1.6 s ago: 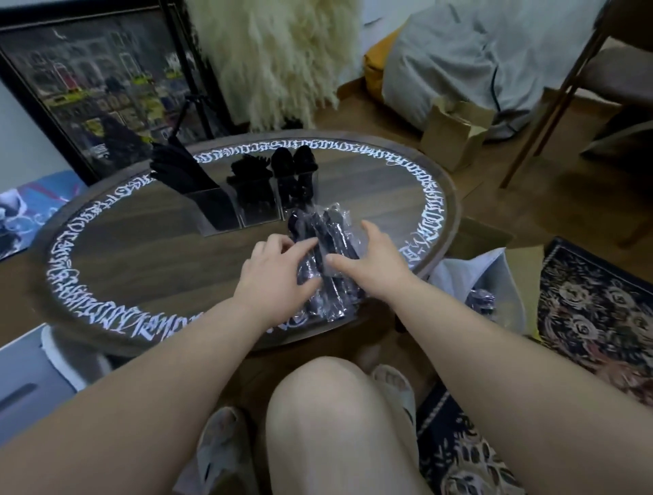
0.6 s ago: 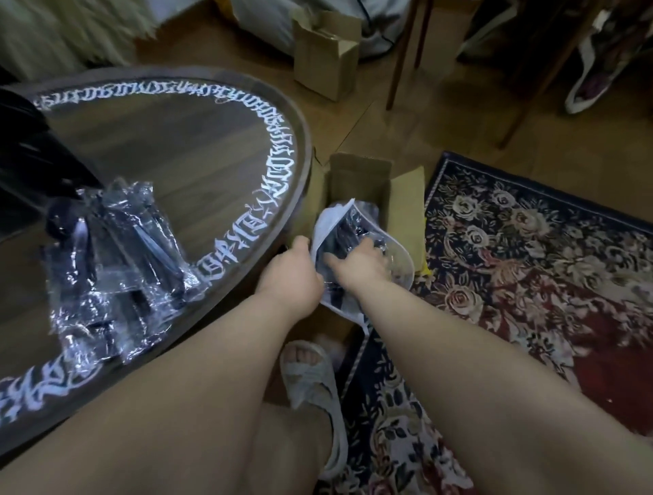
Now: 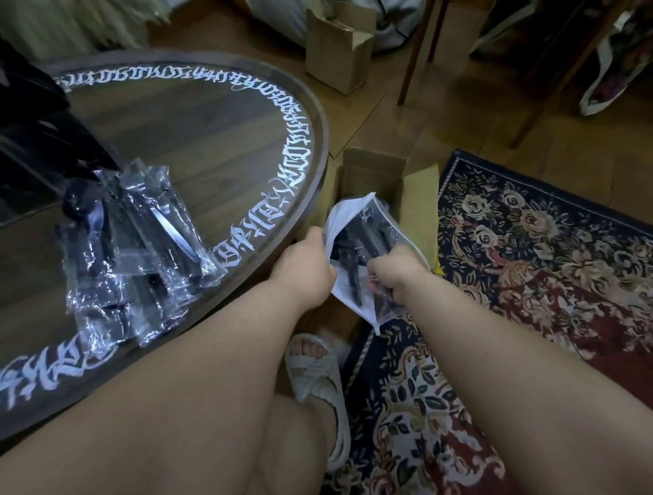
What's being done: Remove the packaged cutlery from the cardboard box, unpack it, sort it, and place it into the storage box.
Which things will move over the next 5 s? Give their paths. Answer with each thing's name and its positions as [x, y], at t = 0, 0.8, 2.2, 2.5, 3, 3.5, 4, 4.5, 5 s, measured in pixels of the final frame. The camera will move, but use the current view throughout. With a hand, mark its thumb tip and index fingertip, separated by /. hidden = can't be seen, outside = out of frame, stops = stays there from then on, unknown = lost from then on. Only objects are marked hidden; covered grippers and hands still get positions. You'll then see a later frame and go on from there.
white and clear plastic bag: [359, 255] [357, 253] [355, 214] stops
bunch of wrapped cutlery packets: [367, 245] [369, 245] [47, 225] [71, 207] [64, 220] [22, 233] stops
clear cutlery wrapper: hidden hidden hidden hidden [88, 192] [40, 198] outside outside outside
left hand: [325, 261]/[321, 234] [321, 265]/[322, 238] [72, 278]/[21, 210] [121, 273]/[80, 212] [99, 267]/[58, 195] [50, 261]/outside outside outside outside
right hand: [374, 274]/[372, 270] [363, 275]/[367, 275] [96, 252]/[138, 167] [98, 239]/[156, 161] [104, 231]/[159, 201] [95, 217]/[110, 208] outside outside outside

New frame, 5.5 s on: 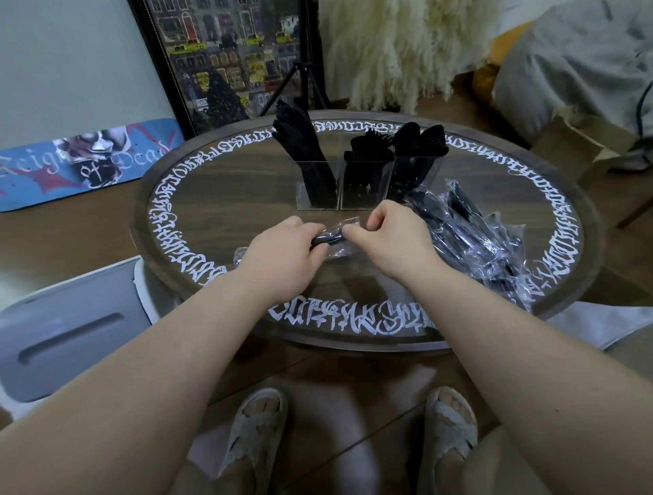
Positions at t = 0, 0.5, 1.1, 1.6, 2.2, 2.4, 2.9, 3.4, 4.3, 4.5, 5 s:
clear cutlery wrapper: [321, 241] [323, 235] [322, 240] [316, 237] [318, 241] [317, 238] [314, 222] [286, 226] [249, 236] stops
black plastic knife: hidden hidden hidden hidden hidden hidden hidden [336, 220] [343, 208] [343, 214] [361, 232]
black plastic fork: hidden hidden hidden hidden hidden hidden hidden [341, 219] [353, 212] [351, 221] [362, 237]
black plastic spoon: hidden hidden hidden hidden hidden hidden hidden [341, 219] [353, 212] [351, 221] [362, 237]
left hand: [330, 236]/[331, 224] [326, 234]/[335, 215] [324, 235]/[326, 229] [312, 235]/[316, 236] [315, 239]/[318, 239] [315, 237]/[321, 235] [260, 222]/[265, 205] [232, 231]/[227, 211] [327, 199]/[323, 207] [345, 195]/[331, 188] [370, 221]/[376, 203]
right hand: [345, 221]/[367, 231] [351, 223]/[355, 234] [352, 236]/[352, 233] [393, 202]/[389, 191] [359, 219]/[343, 220] [356, 220]/[341, 226] [376, 217]/[367, 212] [391, 219]/[383, 212] [396, 234]/[393, 227] [377, 262]/[380, 252] [370, 201]/[366, 191]

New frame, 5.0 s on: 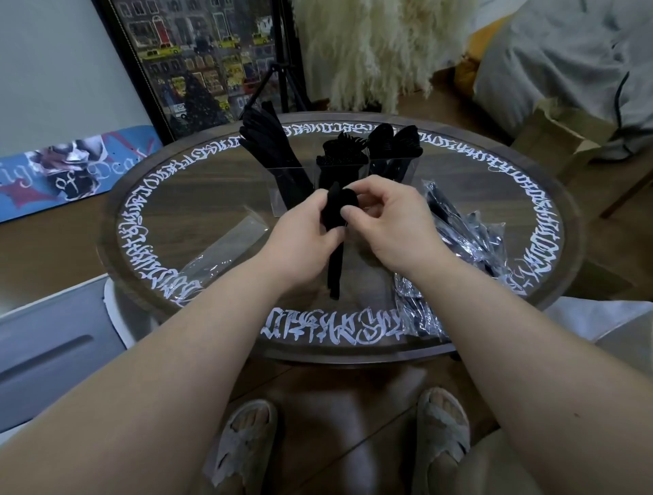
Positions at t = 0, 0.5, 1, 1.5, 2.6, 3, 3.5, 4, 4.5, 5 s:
black plastic knife: [335, 240] [311, 233] [254, 79] [280, 123] hidden hidden hidden hidden hidden hidden
black plastic fork: [336, 245] [341, 233] [355, 155] [346, 165] [334, 126] hidden hidden hidden hidden hidden
black plastic spoon: [336, 245] [349, 230] [365, 152] [357, 159] [399, 156] [414, 150] [441, 54] [408, 141] hidden hidden
left hand: [344, 228]/[349, 209] [308, 199]/[323, 193] [248, 57]/[257, 49] [289, 129]/[279, 105] [324, 110]/[328, 106] [374, 159]/[360, 122] [394, 154]/[387, 94] [387, 148]/[383, 115] [399, 160]/[395, 130] [466, 277]/[475, 225]
right hand: [342, 208]/[337, 198] [352, 197]/[353, 200] [384, 112]/[385, 106] [364, 124]/[358, 119] [422, 112]/[415, 97] [441, 106]/[435, 96] [478, 14]/[469, 12] [423, 123]/[408, 120] [472, 166]/[474, 132] [505, 244]/[530, 272]

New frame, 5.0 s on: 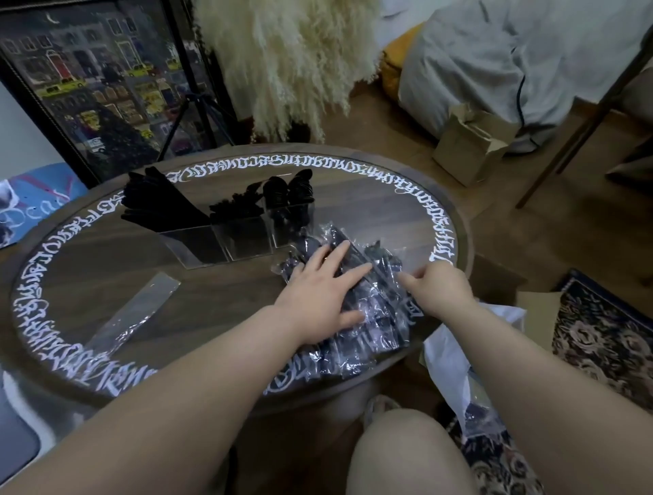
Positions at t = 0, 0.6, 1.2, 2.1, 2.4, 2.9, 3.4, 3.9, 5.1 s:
clear cutlery wrapper: [393, 281] [416, 229] [266, 272] [189, 342] [207, 338] [189, 348] [187, 338] [186, 337] [173, 329]
left hand: [364, 312]/[369, 260] [366, 303]/[366, 255] [233, 247]/[231, 249] [189, 334]/[204, 312] [209, 329]/[220, 313] [206, 334]/[210, 311] [195, 330]/[197, 321] [203, 324]/[206, 318] [179, 320]/[187, 303]
right hand: [401, 272]/[421, 297] [420, 226]/[417, 224] [320, 258]/[319, 257] [261, 313]/[250, 303] [237, 315]/[234, 281] [249, 314]/[260, 334] [238, 317]/[239, 307] [232, 312]/[223, 310] [244, 294]/[233, 301]

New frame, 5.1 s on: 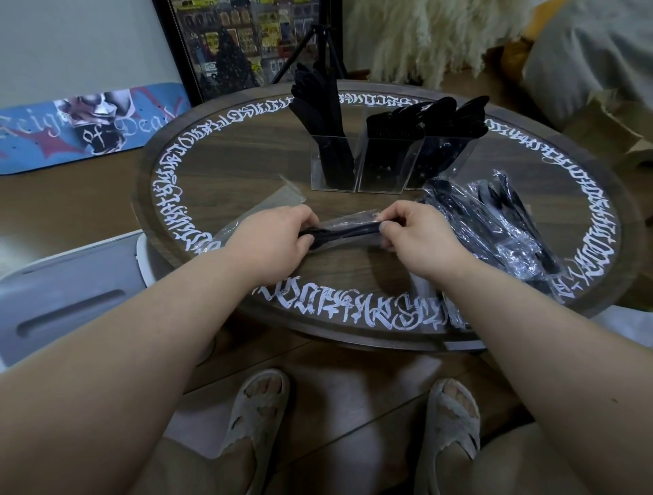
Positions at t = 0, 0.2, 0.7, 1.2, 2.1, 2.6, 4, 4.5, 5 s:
clear cutlery wrapper: [326, 231] [324, 227] [311, 223] [289, 201] [305, 198] stops
black plastic knife: hidden hidden [340, 223] [357, 201] [352, 196] [372, 228] outside [347, 102] hidden
black plastic fork: hidden hidden [344, 223] [367, 206] [359, 201] [377, 234] [452, 107] [452, 112] [418, 135]
black plastic spoon: hidden hidden [344, 223] [367, 205] [359, 201] [382, 232] [478, 103] [472, 106] [439, 121]
left hand: [314, 231]/[319, 218] [306, 222]/[314, 211] [307, 224]/[314, 194] [269, 200]/[279, 179] [352, 183]/[339, 184] [377, 198]/[358, 192] outside [347, 83]/[338, 104] [428, 81]/[453, 64]
right hand: [383, 222]/[372, 225] [384, 221]/[365, 217] [390, 214]/[369, 218] [401, 217]/[390, 220] [383, 218]/[367, 210] [389, 213]/[368, 199] [505, 71]/[511, 54] [485, 78]/[479, 65] [448, 86]/[434, 80]

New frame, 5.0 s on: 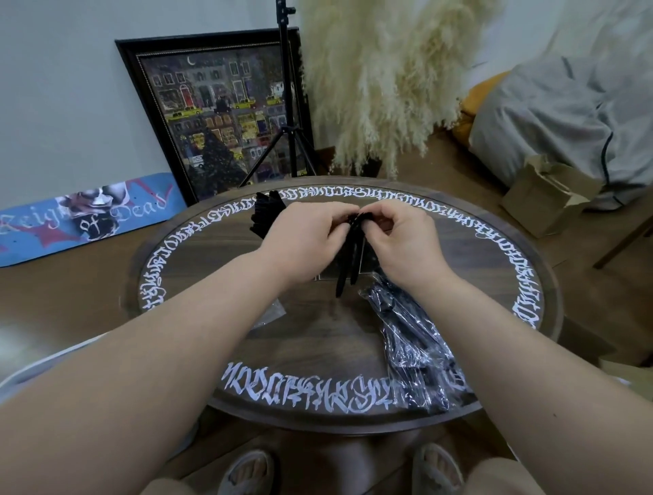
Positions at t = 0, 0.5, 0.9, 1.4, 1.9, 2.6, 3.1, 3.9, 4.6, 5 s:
black plastic fork: [346, 255] [317, 161] [328, 220] hidden hidden hidden hidden hidden hidden hidden
black plastic spoon: [358, 248] [373, 228] [387, 238] [399, 225] [432, 168] [397, 224] hidden hidden hidden hidden
wrapped black cutlery packet: hidden hidden hidden hidden hidden hidden [453, 299] [441, 292] [307, 340] [302, 347]
left hand: [346, 220]/[364, 205] [308, 133]/[315, 127] [325, 207]/[330, 202] [350, 225]/[344, 193] [381, 232]/[379, 200] [380, 232]/[379, 202] [402, 268]/[401, 247] [419, 308]/[421, 266] [307, 339]/[302, 311] [311, 355]/[314, 310]
right hand: [364, 219]/[353, 215] [392, 196]/[382, 193] [407, 204]/[397, 196] [425, 203]/[421, 203] [464, 143]/[456, 142] [425, 213]/[401, 206] [459, 271]/[456, 260] [445, 303]/[443, 297] [337, 329]/[335, 335] [335, 328]/[334, 335]

